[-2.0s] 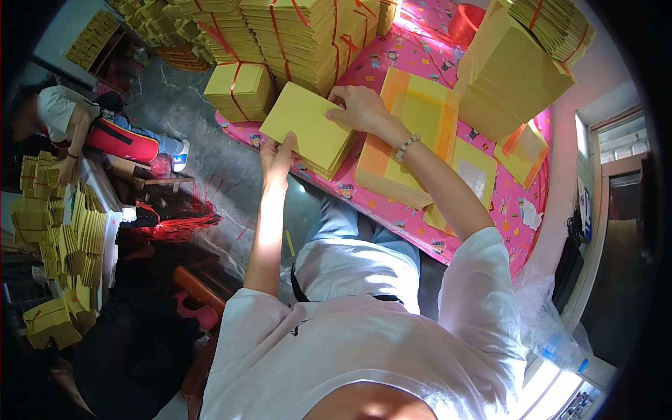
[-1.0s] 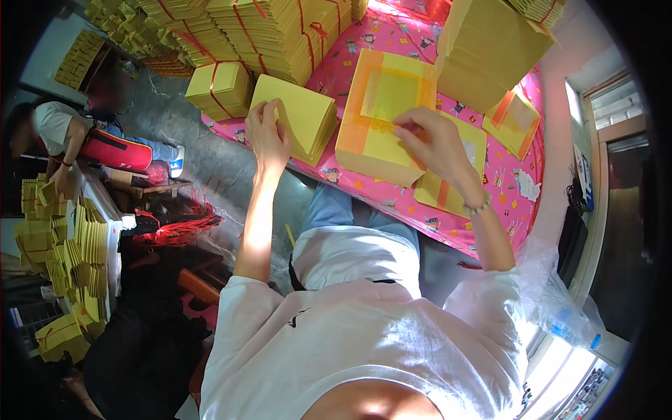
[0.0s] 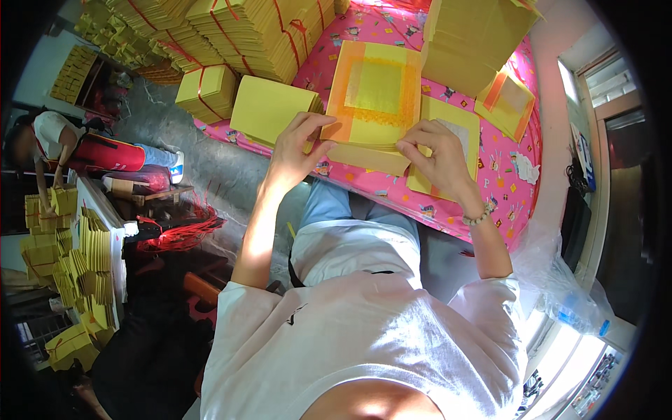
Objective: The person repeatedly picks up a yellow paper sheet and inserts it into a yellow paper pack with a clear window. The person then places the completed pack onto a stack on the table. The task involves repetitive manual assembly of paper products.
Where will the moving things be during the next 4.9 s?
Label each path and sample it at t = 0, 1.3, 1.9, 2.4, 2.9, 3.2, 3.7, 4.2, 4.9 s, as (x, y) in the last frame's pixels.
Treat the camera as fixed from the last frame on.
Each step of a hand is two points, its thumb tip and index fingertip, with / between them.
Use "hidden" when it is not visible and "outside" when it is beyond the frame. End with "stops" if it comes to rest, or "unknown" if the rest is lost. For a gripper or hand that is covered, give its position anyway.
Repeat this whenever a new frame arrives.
yellow paper sheets with gold foil: (375, 92) (379, 76) (396, 93) (396, 96) (392, 102) (392, 102) (393, 106) (396, 114) (399, 152)
left hand: (332, 145)/(331, 119) (357, 118)/(365, 102) (367, 110)/(356, 75) (381, 100)/(372, 65) (376, 94)/(375, 73) (378, 95)/(381, 77) (376, 100)/(376, 76) (377, 104)/(376, 84) (377, 135)/(378, 119)
right hand: (404, 147)/(409, 145) (408, 131)/(423, 97) (385, 134)/(398, 84) (402, 101)/(409, 79) (403, 98)/(400, 87) (403, 101)/(401, 88) (401, 110)/(408, 84) (401, 123)/(412, 85) (424, 115)/(416, 109)

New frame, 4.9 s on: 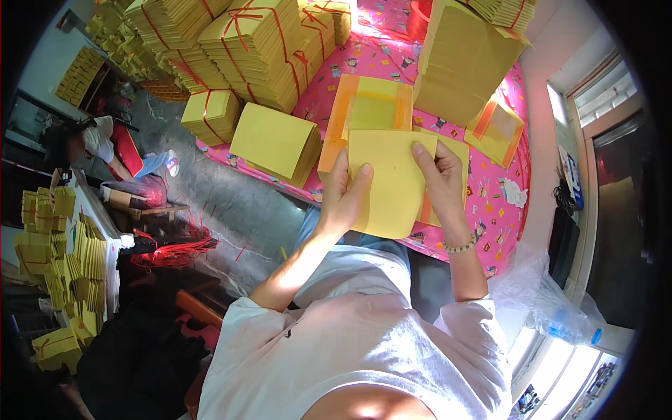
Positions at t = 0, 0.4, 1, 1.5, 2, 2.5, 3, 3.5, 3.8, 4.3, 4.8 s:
yellow paper sheets with gold foil: (390, 182) (378, 188) (328, 186) (316, 199) (276, 189) (266, 137) (275, 138) stops
left hand: (370, 166)/(371, 151) (356, 172)/(358, 155) (302, 179)/(298, 158) (296, 195)/(290, 173) (259, 192)/(257, 176) (254, 143)/(255, 141) (257, 146)/(231, 140) (260, 151)/(258, 135) (260, 147)/(254, 131) (374, 213)/(383, 202) (403, 216)/(413, 204)
right hand: (414, 147)/(407, 141) (401, 178)/(393, 174) (357, 207)/(356, 200) (346, 168)/(346, 170) (311, 184)/(317, 182) (280, 113)/(288, 111) (286, 119)/(294, 113) (373, 115)/(372, 108) (453, 187)/(453, 180) (444, 230)/(453, 213) (445, 223)/(448, 215)

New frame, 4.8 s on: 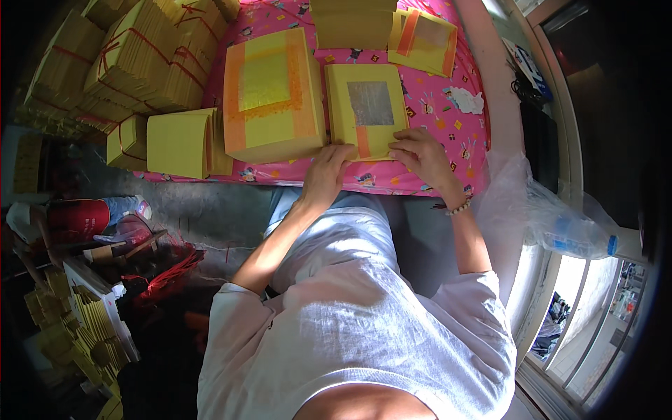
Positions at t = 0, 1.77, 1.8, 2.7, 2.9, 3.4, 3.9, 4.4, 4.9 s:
yellow paper sheets with silver foil: (368, 110) (369, 110) (368, 110) (369, 110) (368, 109) (370, 100) (405, 131) (400, 127) (406, 140)
left hand: (345, 164)/(349, 148) (343, 155)/(347, 150) (343, 155)/(347, 150) (344, 153)/(347, 149) (349, 157)/(349, 151) (363, 148)/(374, 133) (356, 141)/(354, 127) (356, 140)/(343, 122) (381, 133)/(375, 115)
right hand: (395, 155)/(396, 146) (392, 158)/(395, 147) (392, 158)/(395, 147) (394, 155)/(395, 147) (393, 153)/(395, 148) (400, 139)/(400, 122) (455, 89)/(434, 82) (465, 102)/(439, 95) (441, 88)/(416, 87)

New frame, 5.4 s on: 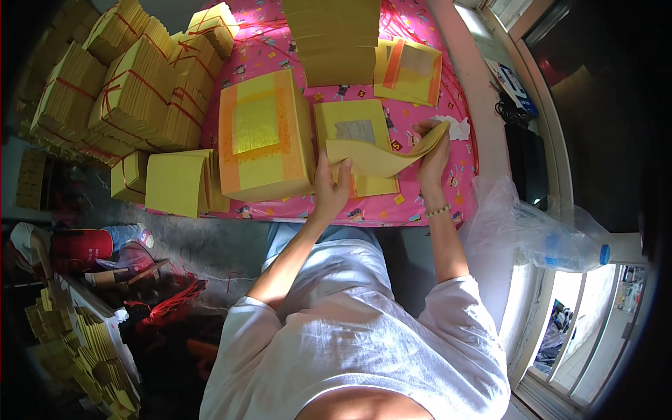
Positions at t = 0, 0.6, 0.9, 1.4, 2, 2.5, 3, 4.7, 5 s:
yellow paper sheets with silver foil: (387, 162) (388, 160) (395, 176) (395, 174) (384, 159) (386, 164) (378, 160) (375, 175) (370, 182)
left hand: (351, 160)/(343, 145) (353, 163)/(339, 148) (371, 171)/(365, 154) (380, 177)/(372, 158) (372, 161)/(364, 146) (371, 166)/(363, 144) (371, 152)/(367, 133) (365, 168)/(359, 141) (362, 172)/(358, 149)
right hand: (447, 126)/(423, 121) (461, 139)/(436, 130) (413, 126)/(398, 128) (383, 145)/(373, 135) (385, 170)/(391, 149) (386, 174)/(390, 154) (383, 155)/(380, 143) (403, 142)/(393, 138) (400, 153)/(389, 152)

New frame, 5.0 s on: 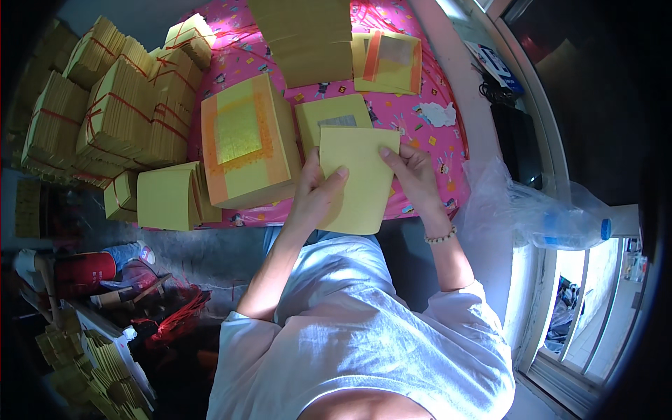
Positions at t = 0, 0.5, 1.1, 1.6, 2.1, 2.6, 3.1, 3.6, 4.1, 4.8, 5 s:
yellow paper sheets with silver foil: (356, 178) (358, 188) (356, 185) (356, 176) (371, 201) (423, 156) (417, 152) stops
yellow paper sheets with silver foil: (334, 120) (334, 120) (334, 120) (334, 120) (334, 120) (334, 120) (334, 120) (330, 145) (330, 146) (327, 126) (339, 129)
left hand: (348, 169)/(342, 146) (346, 181)/(344, 158) (347, 173)/(345, 153) (348, 165)/(342, 143) (364, 189)/(364, 167) (336, 195)/(337, 173) (334, 196)/(339, 176) (331, 192)/(334, 184) (331, 189)/(332, 184) (329, 178)/(337, 154) (331, 186)/(333, 165)
right hand: (384, 146)/(373, 146) (382, 171)/(372, 173) (376, 199)/(369, 200) (378, 205)/(370, 205) (407, 187)/(406, 174) (448, 162)/(459, 156) (415, 175)/(424, 157) (369, 186)/(369, 180) (367, 180)/(367, 177) (396, 133)/(397, 114) (407, 118)/(390, 109)

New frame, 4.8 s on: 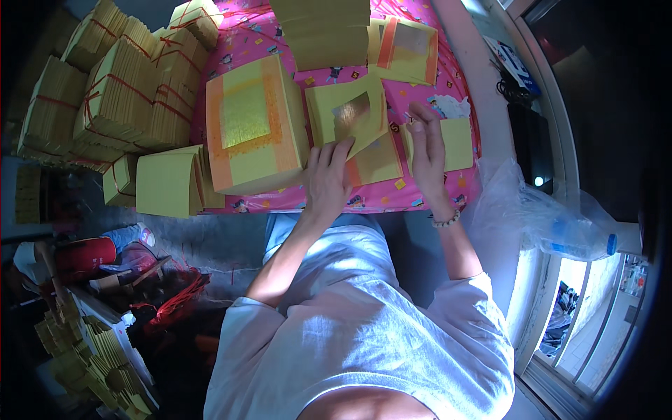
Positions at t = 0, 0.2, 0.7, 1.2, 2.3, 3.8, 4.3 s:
yellow paper sheets with silver foil: (352, 115) (370, 122) (379, 149) (375, 146) (375, 141) (376, 161) (372, 158)
left hand: (339, 167)/(349, 142) (341, 176)/(345, 155) (352, 159)/(341, 129) (357, 149)/(351, 132) (362, 135)/(366, 124) (361, 147)/(361, 129) (358, 144)/(358, 126)
right hand: (412, 124)/(413, 105) (423, 110)/(405, 99) (411, 122)/(381, 119) (412, 125)/(378, 124) (383, 139)/(382, 123) (408, 125)/(397, 118) (389, 159)/(380, 161)

